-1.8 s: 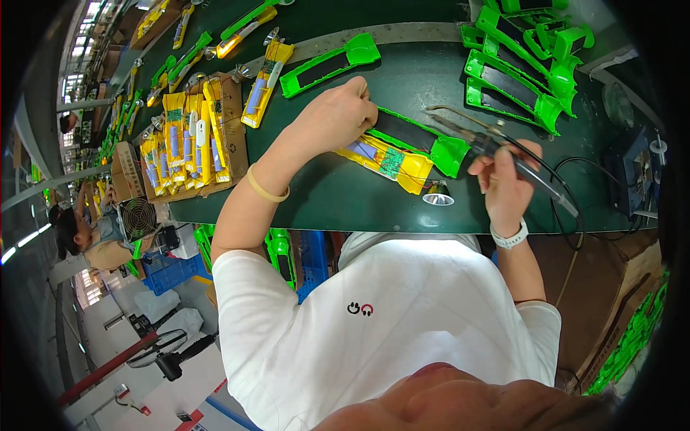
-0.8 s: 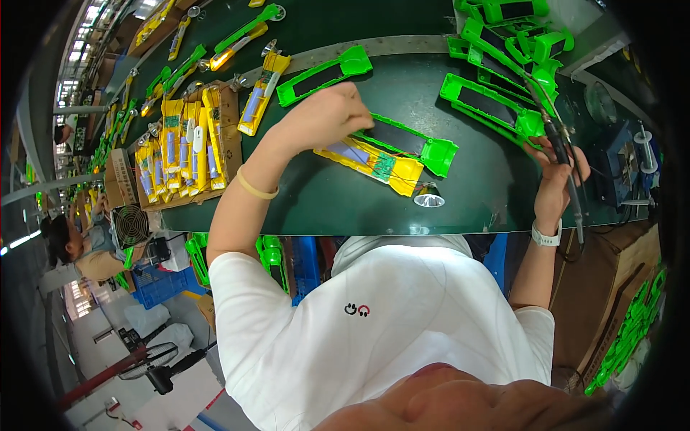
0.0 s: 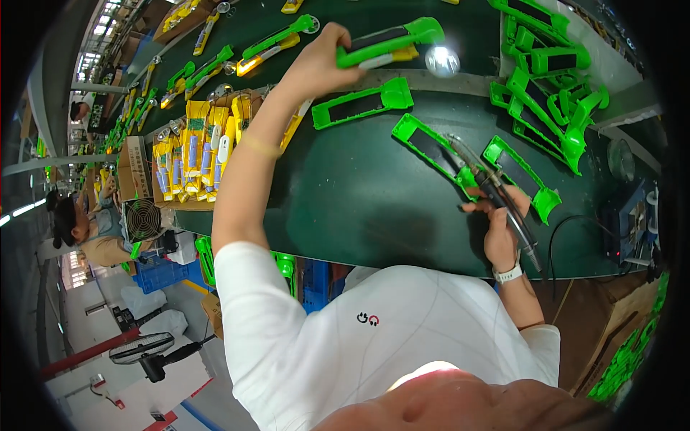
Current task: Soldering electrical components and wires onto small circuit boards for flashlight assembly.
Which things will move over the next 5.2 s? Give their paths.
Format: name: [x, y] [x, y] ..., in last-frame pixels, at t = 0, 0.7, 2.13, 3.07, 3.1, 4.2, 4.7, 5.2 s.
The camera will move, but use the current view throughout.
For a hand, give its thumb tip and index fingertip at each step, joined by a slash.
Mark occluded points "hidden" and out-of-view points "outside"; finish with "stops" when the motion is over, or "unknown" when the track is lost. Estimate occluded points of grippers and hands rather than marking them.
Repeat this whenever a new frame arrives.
soldering iron: [494, 194] [496, 192] [506, 236] [511, 238] [511, 238] [508, 240] [538, 234] [544, 224]
green flashlight shell with solar panel: [388, 42] [368, 58] stops
yellow flashlight body with battery and circuit board: [383, 57] [312, 56] stops
green flashlight shell with solar panel: [433, 152] [427, 154] [424, 170] stops
yellow flashlight body with battery and circuit board: hidden outside [418, 204] [417, 204] [417, 204] [420, 206] stops
left hand: [358, 77]/[342, 47] [343, 3]/outside [415, 210]/[418, 205] [389, 218]/[377, 210] [392, 221]/[381, 213] [414, 221]/[422, 216] [421, 219]/[432, 210] [447, 212]/[453, 206]
right hand: [500, 211]/[501, 185] [501, 211]/[496, 187] [494, 233]/[509, 226] [502, 234]/[517, 227] [502, 234]/[516, 227] [490, 233]/[504, 227] [545, 234]/[548, 225] [552, 226]/[554, 218]

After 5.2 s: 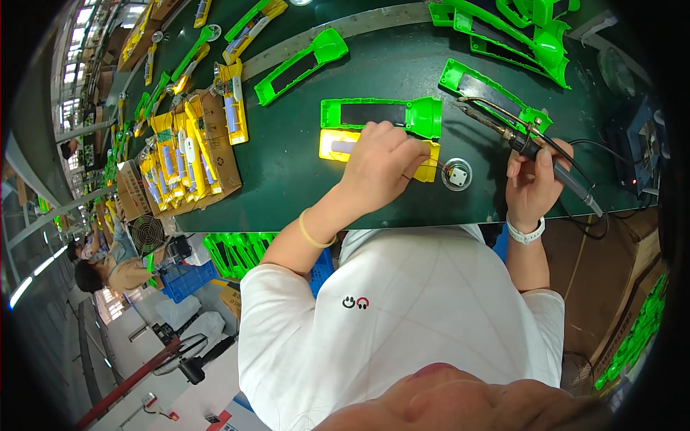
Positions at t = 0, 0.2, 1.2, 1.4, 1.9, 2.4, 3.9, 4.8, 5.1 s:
soldering iron: [534, 151] [526, 152] [493, 148] [490, 145] [480, 118] [492, 129] [570, 151] [537, 140] [524, 130]
green flashlight shell with solar panel: [381, 114] [381, 114] [381, 119] [381, 118] [378, 120] [385, 127] [379, 131] [368, 138] [367, 173]
yellow flashlight body with battery and circuit board: [378, 152] [355, 146] [349, 155] [349, 155] [349, 155] [349, 155] [349, 155] [349, 155] [350, 178]
green flashlight shell with solar panel: [494, 97] [494, 97] [494, 97] [494, 97] [494, 97] [494, 97] [496, 101] [457, 90] [450, 90]
left hand: [415, 155]/[418, 147] [391, 131]/[392, 125] [389, 130]/[392, 127] [390, 129]/[393, 125] [394, 129]/[395, 124] [400, 137]/[400, 127] [347, 123]/[347, 120] [363, 109]/[365, 97] [357, 181]/[362, 150]
right hand: [544, 153]/[546, 142] [521, 147]/[530, 139] [467, 149]/[485, 136] [466, 149]/[483, 135] [473, 121]/[482, 104] [478, 129]/[491, 110] [577, 159]/[571, 145] [550, 150]/[545, 131] [545, 142]/[536, 123]

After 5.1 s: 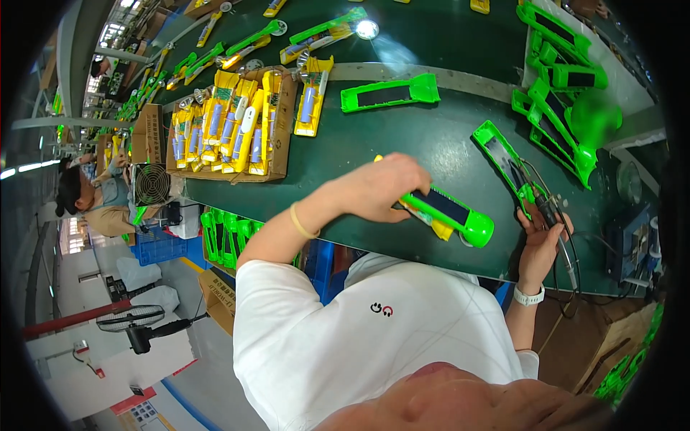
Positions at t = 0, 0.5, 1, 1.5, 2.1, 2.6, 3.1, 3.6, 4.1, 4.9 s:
soldering iron: [548, 213] [548, 215] [547, 219] [550, 200] [538, 239] [529, 242] [531, 238] [534, 239] [530, 241] [552, 244]
green flashlight shell with solar panel: [442, 208] [458, 25] [462, 45] stops
yellow flashlight body with battery and circuit board: [418, 208] [440, 38] [449, 56] stops
green flashlight shell with solar panel: [505, 165] [503, 164] [504, 168] [472, 165] stops
yellow flashlight body with battery and circuit board: [312, 97] [312, 97] [328, 96] [450, 190] stops
left hand: [405, 212]/[426, 188] [450, 51]/[439, 25] [328, 122]/[318, 108] [428, 230]/[420, 223] [454, 206]/[459, 201] [450, 198]/[454, 193] [453, 198]/[456, 192] [423, 204]/[422, 191] [440, 204]/[457, 201] [452, 208]/[465, 199]
right hand: [561, 226]/[558, 210] [560, 229]/[556, 212] [559, 231]/[554, 214] [563, 206]/[554, 191] [539, 233]/[543, 229] [512, 231]/[526, 228] [524, 230]/[533, 228] [530, 233]/[538, 230] [525, 233]/[533, 230] [560, 246]/[563, 238]

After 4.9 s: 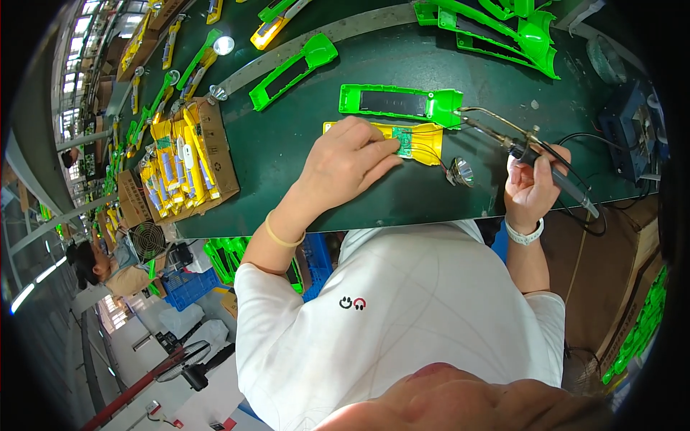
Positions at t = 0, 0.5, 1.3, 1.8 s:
soldering iron: [532, 158] [534, 122] [504, 131] [516, 134]
green flashlight shell with solar panel: [400, 105] [400, 105] [387, 114] [388, 113]
yellow flashlight body with battery and circuit board: [384, 141] [395, 142] [369, 142] [369, 142]
left hand: [390, 160]/[399, 144] [424, 139]/[422, 134] [396, 126]/[402, 120] [397, 122]/[400, 118]
right hand: [541, 157]/[544, 147] [538, 121]/[537, 112] [490, 125]/[502, 119] [502, 125]/[513, 117]

